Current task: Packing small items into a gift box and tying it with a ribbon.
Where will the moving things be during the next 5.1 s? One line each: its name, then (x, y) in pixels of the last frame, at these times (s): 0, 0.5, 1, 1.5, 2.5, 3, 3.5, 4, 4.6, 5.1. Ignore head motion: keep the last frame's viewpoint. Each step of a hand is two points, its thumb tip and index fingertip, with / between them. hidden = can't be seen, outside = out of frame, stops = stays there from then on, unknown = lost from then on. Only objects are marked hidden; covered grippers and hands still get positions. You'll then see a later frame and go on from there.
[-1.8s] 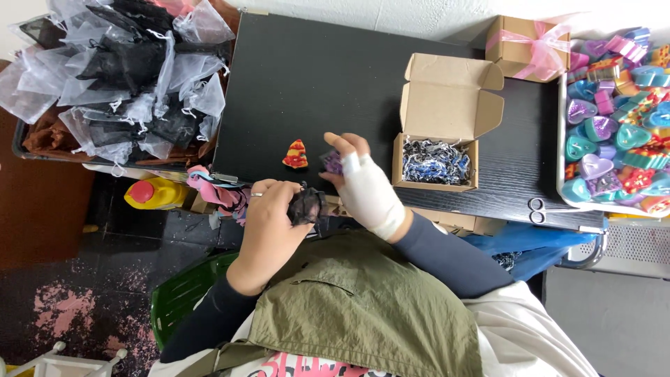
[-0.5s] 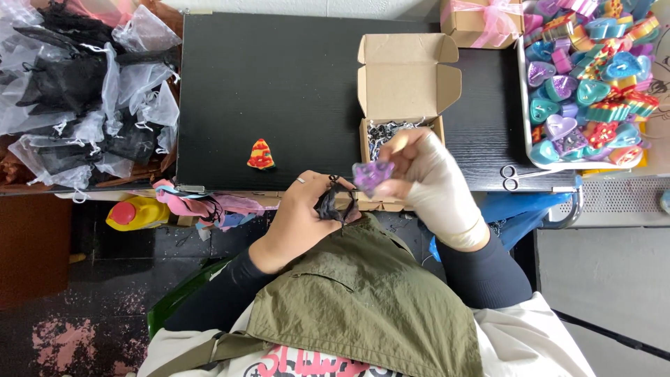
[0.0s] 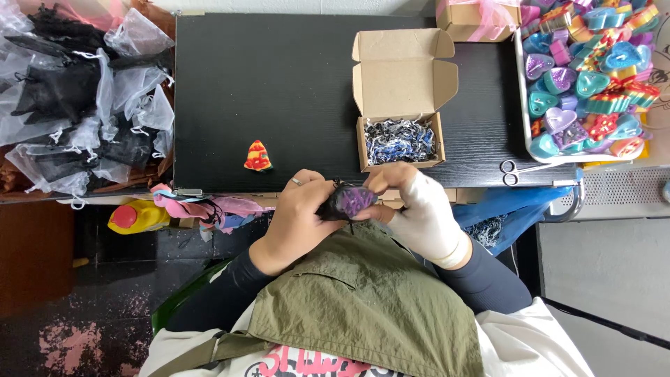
purple bell-shaped candle: (357, 200) (342, 193) hidden hidden (367, 204) (403, 147) (384, 162) (383, 152) stops
black organza pouch: (337, 203) (336, 197) (342, 196) (342, 214) (371, 200) (408, 142) (383, 154) (388, 149) (373, 153) (383, 147)
left hand: (342, 219)/(338, 192) (353, 214)/(342, 185) (365, 221)/(352, 184) (338, 182)/(353, 187) (382, 221)/(364, 170) (371, 180)/(376, 160) (358, 184)/(369, 174) (380, 154)/(370, 137) (374, 171)/(359, 153) (290, 182)/(241, 145)
right hand: (357, 213)/(378, 185) (353, 203)/(356, 190) (360, 215)/(352, 204) (356, 219)/(363, 200) (379, 215)/(401, 161) (417, 136)/(433, 105) (378, 151)/(389, 116) (393, 161)/(404, 139) (354, 210)/(363, 142) (398, 178)/(425, 133)

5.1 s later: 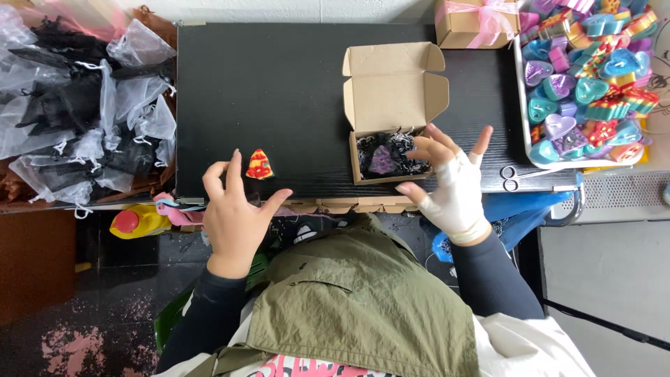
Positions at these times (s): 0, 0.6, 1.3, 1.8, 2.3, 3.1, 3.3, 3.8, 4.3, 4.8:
red and yellow bell-shaped candle: (259, 164) (316, 189) (410, 224) (393, 221) (366, 210) (372, 204) (370, 198) (368, 200) (368, 205) (359, 210)
black organza pouch: hidden hidden (322, 201) (320, 199) (325, 200) (329, 198) (331, 195) (333, 197) (334, 197) (339, 199)
left hand: (287, 190)/(237, 154) (334, 205)/(308, 170) (320, 206)/(329, 171) (314, 178)/(320, 178) (322, 181)/(327, 186) (334, 189)/(333, 189) (330, 181)/(336, 184) (325, 182)/(332, 188) (339, 196)/(350, 182) (341, 190)/(347, 172)
right hand: (394, 187)/(420, 142) (401, 205)/(411, 179) (403, 245)/(411, 172) (383, 248)/(393, 193) (362, 232)/(385, 184) (381, 217)/(383, 172) (378, 213)/(388, 170) (366, 212)/(386, 197) (373, 224)/(373, 209) (361, 227)/(375, 211)

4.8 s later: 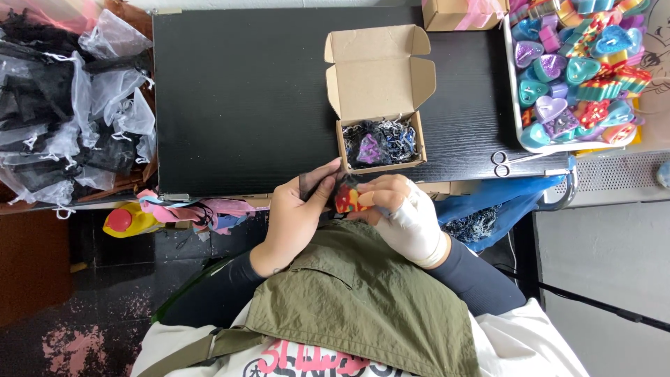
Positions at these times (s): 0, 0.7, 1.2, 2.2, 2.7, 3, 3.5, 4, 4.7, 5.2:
red and yellow bell-shaped candle: (348, 199) (347, 202) (350, 198) (329, 218) (322, 217) (320, 218) (392, 169) (386, 165) (390, 166) (385, 168)
black organza pouch: (329, 190) (333, 198) (333, 204) (337, 209) (331, 215) (329, 217) (392, 166) (388, 159) (394, 161) (391, 164)
plain cardboard gift box: (379, 120) (379, 120) (379, 120) (379, 120) (379, 120) (379, 120) (379, 120) (372, 134) stops
left hand: (330, 180)/(337, 162) (337, 215)/(350, 174) (333, 213)/(348, 172) (330, 182)/(351, 181) (303, 169)/(335, 162) (298, 169)/(324, 161) (346, 178)/(350, 159) (346, 185)/(341, 181) (388, 169)/(393, 142) (379, 166)/(388, 146)
right hand: (352, 217)/(364, 199) (362, 199)/(370, 199) (357, 220)/(382, 215) (354, 221)/(359, 212) (363, 229)/(379, 204) (380, 236)/(396, 203) (408, 163)/(429, 135) (400, 148)/(400, 119) (409, 162)/(414, 148) (400, 199)/(412, 180)

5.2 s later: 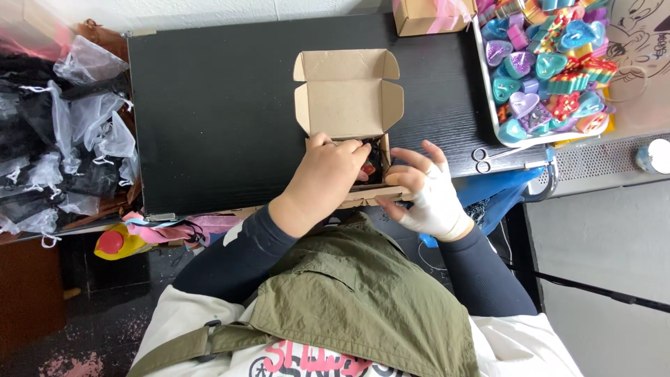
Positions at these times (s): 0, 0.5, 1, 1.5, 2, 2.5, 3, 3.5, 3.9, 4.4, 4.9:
purple bell-shaped candle: (328, 157) (328, 157) (328, 157) (328, 157) (324, 183) hidden hidden hidden hidden hidden hidden
black organza pouch: (327, 153) (327, 153) (327, 153) (327, 153) (323, 179) hidden hidden hidden hidden hidden hidden
plain cardboard gift box: (348, 138) (351, 137) (352, 136) (352, 141) (360, 174) (355, 193) (356, 189) (343, 202) (341, 169) (335, 125) (330, 117)
left hand: (360, 167)/(367, 147) (359, 162)/(370, 145) (364, 166)/(373, 142) (346, 196)/(292, 121) (346, 212)/(306, 133) (341, 220)/(330, 172) (338, 219)/(288, 143) (322, 218)/(314, 194) (331, 204)/(307, 139) (275, 201)/(260, 178) (145, 219)/(132, 219)
right hand: (382, 198)/(392, 179) (366, 203)/(368, 184) (363, 203)/(365, 185) (440, 133)/(421, 94) (404, 228)/(444, 129) (383, 241)/(452, 153) (369, 197)/(414, 119) (364, 223)/(363, 194) (366, 193)/(349, 194) (327, 185)/(332, 128) (327, 166)/(327, 126)

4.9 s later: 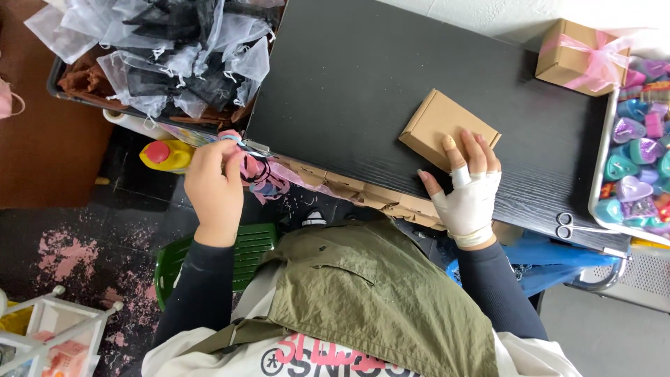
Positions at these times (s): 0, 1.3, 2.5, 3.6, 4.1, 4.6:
black ribbon: (256, 171) (251, 165) (238, 192) (326, 226) (402, 227) (405, 226)
left hand: (240, 152)/(231, 147) (242, 165)/(232, 163) (229, 228)/(222, 226) (246, 238)/(235, 225) (345, 215)/(345, 196) (375, 218)/(397, 192)
right hand: (420, 175)/(446, 139) (423, 174)/(446, 139) (237, 151)/(218, 125) (405, 243)/(397, 226) (487, 252)/(487, 226) (432, 228)/(436, 197)

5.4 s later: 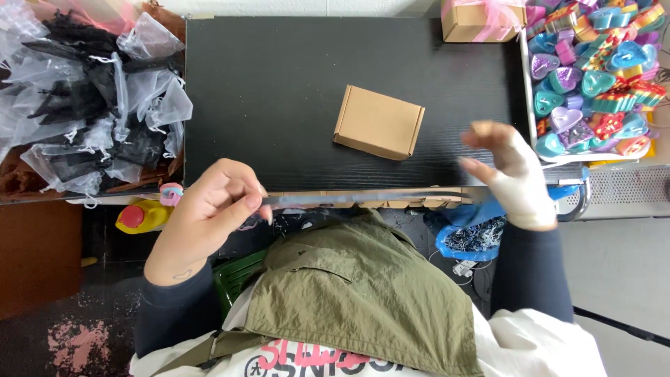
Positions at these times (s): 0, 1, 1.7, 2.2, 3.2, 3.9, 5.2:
plain cardboard gift box: (379, 123) (327, 174) (312, 195) (344, 164) (349, 160) stops
black ribbon: (361, 197) hidden (379, 208) (431, 202) (391, 146) (438, 151) (445, 160)
left hand: (254, 202)/(253, 185) (310, 174)/(312, 149) (290, 176)/(321, 160) (338, 157)/(297, 115) (387, 196)/(391, 121) (367, 209)/(384, 128) (367, 207)/(385, 162)
right hand: (464, 167)/(476, 130) (396, 184)/(386, 133) (406, 202)/(389, 152) (443, 159)/(444, 130) (398, 125)/(380, 134) (499, 143)/(485, 145) (518, 150)/(521, 137)

